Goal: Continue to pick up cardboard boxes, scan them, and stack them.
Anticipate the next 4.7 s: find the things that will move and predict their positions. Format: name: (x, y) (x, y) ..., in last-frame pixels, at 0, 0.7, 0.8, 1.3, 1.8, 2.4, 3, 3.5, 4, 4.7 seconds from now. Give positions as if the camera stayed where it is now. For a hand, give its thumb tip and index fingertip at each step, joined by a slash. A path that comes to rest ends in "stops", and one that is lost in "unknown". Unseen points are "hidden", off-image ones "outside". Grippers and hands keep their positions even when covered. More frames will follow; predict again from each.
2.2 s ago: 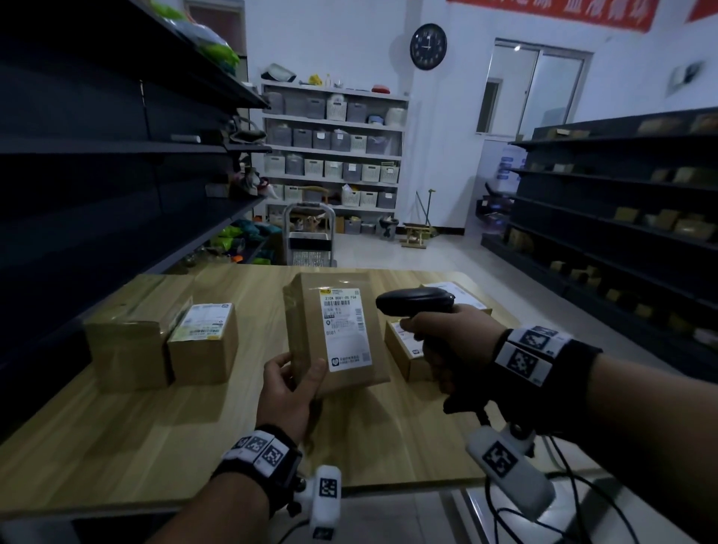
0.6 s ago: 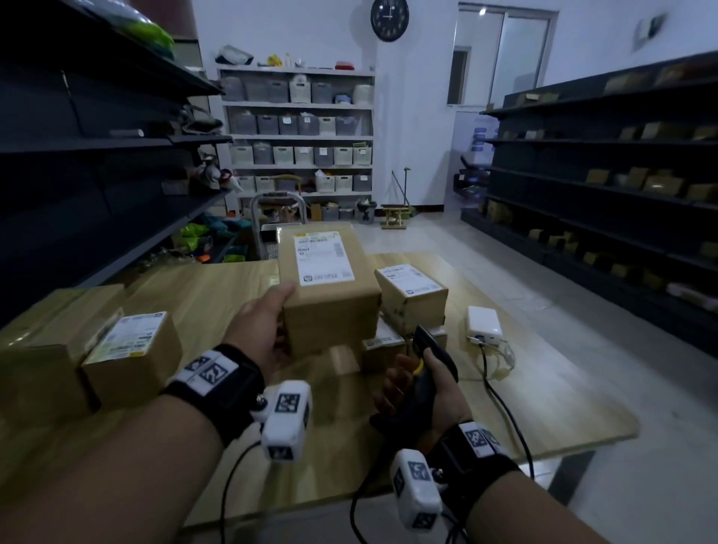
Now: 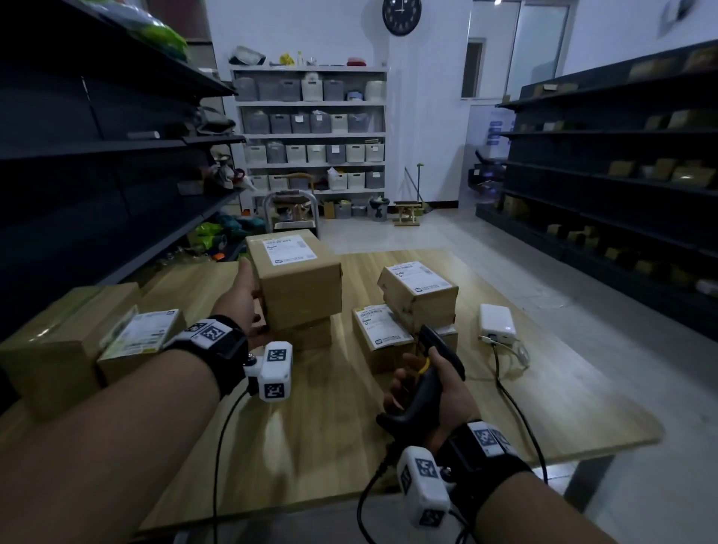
black barcode scanner: (426, 387) (424, 387) (424, 388) (426, 387) (422, 389) (422, 389) (417, 388) (399, 362) (408, 362) (405, 339)
small cardboard box with yellow-white label: (142, 342) (154, 339) (165, 342) (285, 380) (307, 386) (328, 372) (305, 360) (287, 364) (279, 370) (268, 370)
left hand: (247, 251)/(268, 292) (172, 345)/(172, 359) (174, 350)/(176, 356) (313, 392)/(299, 371) (301, 365)/(268, 374) (330, 382)/(299, 338) (314, 382)/(287, 337) (307, 378)/(276, 330) (310, 374)/(275, 330) (304, 376)/(275, 333)
right hand: (426, 345)/(402, 359) (426, 346)/(403, 360) (427, 346)/(404, 361) (425, 348)/(404, 362) (417, 348)/(394, 360) (418, 349)/(393, 361) (401, 354)/(384, 371) (372, 382)/(379, 387) (386, 400)/(395, 398) (387, 363)/(403, 371)

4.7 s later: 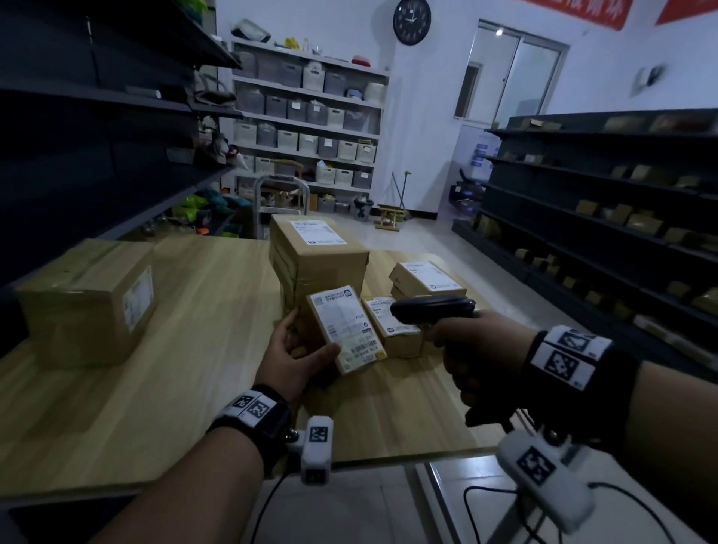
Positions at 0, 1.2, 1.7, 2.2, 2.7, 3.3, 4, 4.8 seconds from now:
black barcode scanner: (447, 323) (428, 360) (324, 338) (322, 328) (317, 319) (322, 330) (303, 320) (304, 321)
small cardboard box with yellow-white label: (342, 332) (353, 319) stops
large taped cardboard box: (90, 302) (90, 302) (90, 302) (106, 296) (202, 323) (202, 289) (189, 306) (182, 301)
left hand: (340, 349)/(298, 309) (322, 337)/(322, 339) (164, 289)/(144, 279) (111, 311)/(95, 287) (244, 316)/(191, 310) (185, 306)/(151, 293) (181, 350)/(122, 326) (180, 350)/(131, 329)
right hand: (427, 343)/(443, 350) (407, 332)/(411, 357) (295, 326)/(301, 336) (292, 320)/(297, 330) (287, 312)/(296, 326) (289, 320)/(296, 339) (271, 332)/(278, 334) (273, 338)/(281, 344)

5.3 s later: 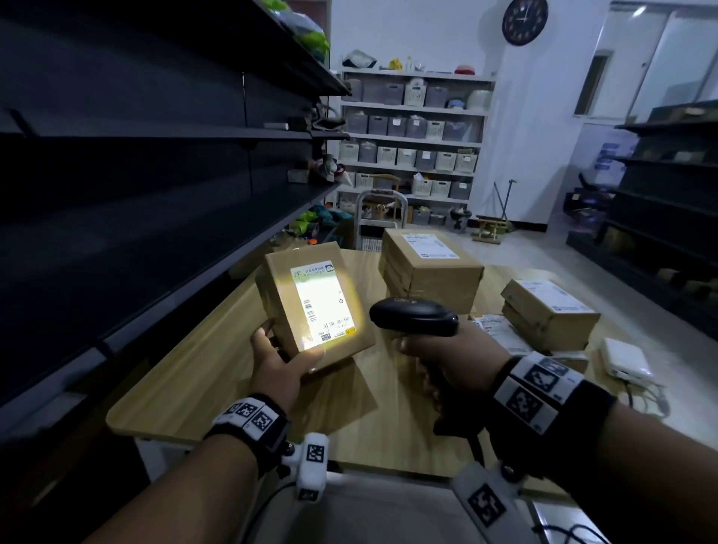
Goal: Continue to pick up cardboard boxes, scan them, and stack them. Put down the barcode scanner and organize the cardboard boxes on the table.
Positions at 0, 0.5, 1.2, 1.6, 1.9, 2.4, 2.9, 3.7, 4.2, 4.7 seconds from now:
black barcode scanner: (426, 333) (427, 339) (451, 341) (463, 367) (418, 364) (432, 364) (565, 367) outside (708, 446) (703, 451)
large taped cardboard box: (314, 306) (315, 306) (322, 309) (345, 327) (342, 328) (338, 333) stops
left hand: (317, 348)/(270, 321) (316, 347)/(266, 321) (318, 341)/(281, 321) (311, 330)/(315, 335) (297, 323)/(318, 340) (304, 322)/(292, 321) (357, 344)/(338, 340) (610, 418)/(608, 424) (617, 440)/(617, 443) (613, 445)/(606, 446)
right hand: (396, 345)/(400, 352) (398, 352)/(409, 362) (423, 345)/(427, 350) (437, 342)/(430, 354) (399, 345)/(394, 340) (405, 347)/(402, 345) (542, 346)/(540, 349) outside outside outside

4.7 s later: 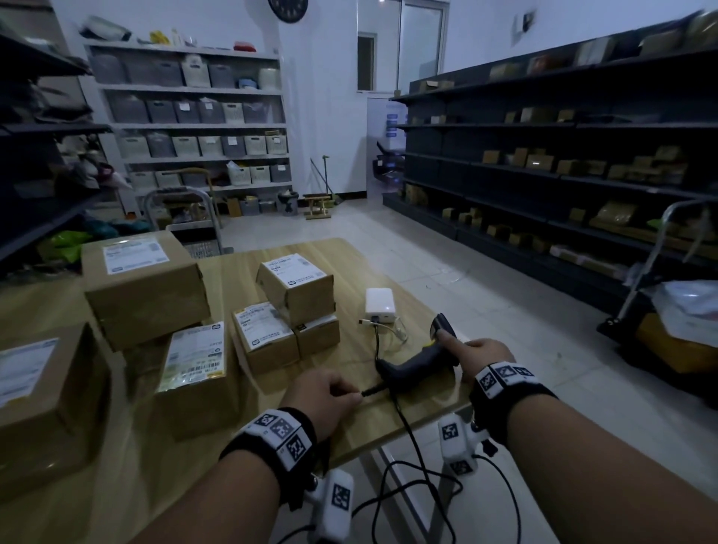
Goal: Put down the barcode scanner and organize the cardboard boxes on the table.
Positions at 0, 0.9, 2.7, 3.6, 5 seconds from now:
black barcode scanner: (424, 362) (396, 369) stops
large cardboard box with white label: (145, 287) (145, 287) (145, 287) (145, 287) (57, 287)
large taped cardboard box: (43, 404) (43, 404) outside outside outside
left hand: (359, 393)/(355, 395) (278, 343)/(292, 372) outside outside outside
right hand: (440, 330)/(454, 362) (423, 276)/(410, 319) outside outside (99, 258)/(97, 281)

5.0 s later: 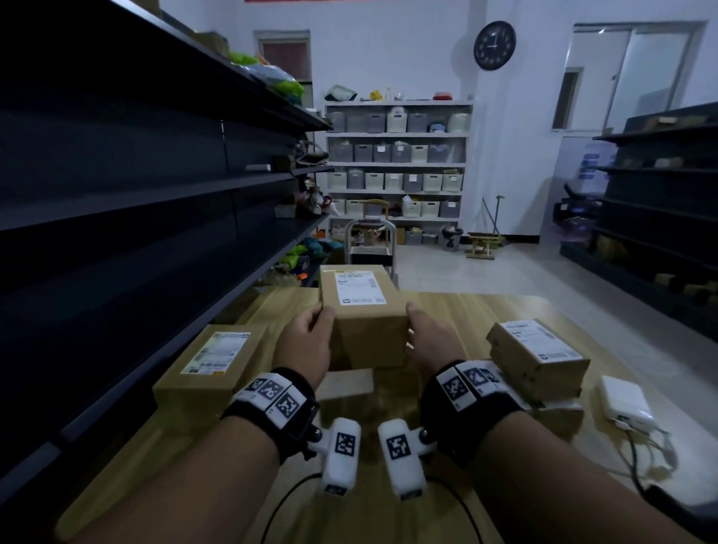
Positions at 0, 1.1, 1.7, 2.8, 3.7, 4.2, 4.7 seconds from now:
large cardboard box with white label: (362, 314) (284, 377) stops
small cardboard box with yellow-white label: (448, 423) (448, 423) (448, 423) (451, 418) (230, 329) (188, 335) (202, 327)
left hand: (327, 305)/(329, 303) (252, 371)/(250, 361) (248, 358)/(244, 343) (432, 410)/(427, 403) (212, 317)/(222, 310) (171, 320)/(187, 323) (191, 278)/(193, 268)
right hand: (403, 302)/(394, 318) (301, 391)/(301, 366) (328, 364)/(340, 344) (499, 392)/(490, 396) (272, 314)/(261, 316) (221, 311)/(212, 325) (286, 305)/(281, 311)

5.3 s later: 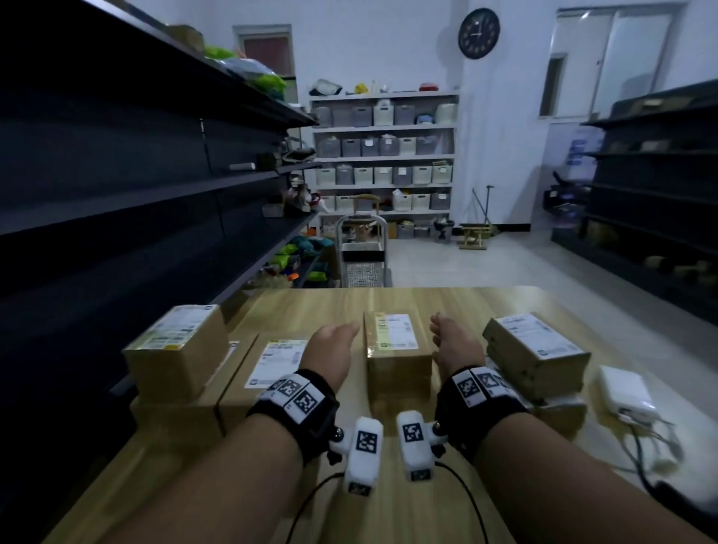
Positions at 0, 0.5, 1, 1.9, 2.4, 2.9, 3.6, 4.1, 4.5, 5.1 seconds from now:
medium cardboard box with yellow-green label: (396, 353) (399, 352) (357, 314) (259, 344) (241, 343) (257, 343) stops
small cardboard box with white label: (536, 353) (536, 353) (536, 353) (536, 353) (536, 353) (536, 353) (536, 353) (530, 352) (444, 348) (369, 396)
left hand: (362, 318)/(360, 336) (381, 345)/(378, 356) (323, 303)/(333, 313) (186, 321)/(195, 323) (178, 305)/(179, 321) (244, 267)/(256, 306) (471, 333)/(463, 346) (541, 333)/(542, 358) (436, 327)/(447, 347) (349, 385)/(370, 403)
right hand: (433, 315)/(424, 322) (428, 330)/(425, 352) (394, 305)/(378, 312) (281, 330)/(304, 312) (254, 336)/(282, 308) (339, 308)/(346, 299) (571, 322)/(572, 320) (582, 344)/(570, 351) (485, 344)/(472, 347) (398, 394)/(397, 388)

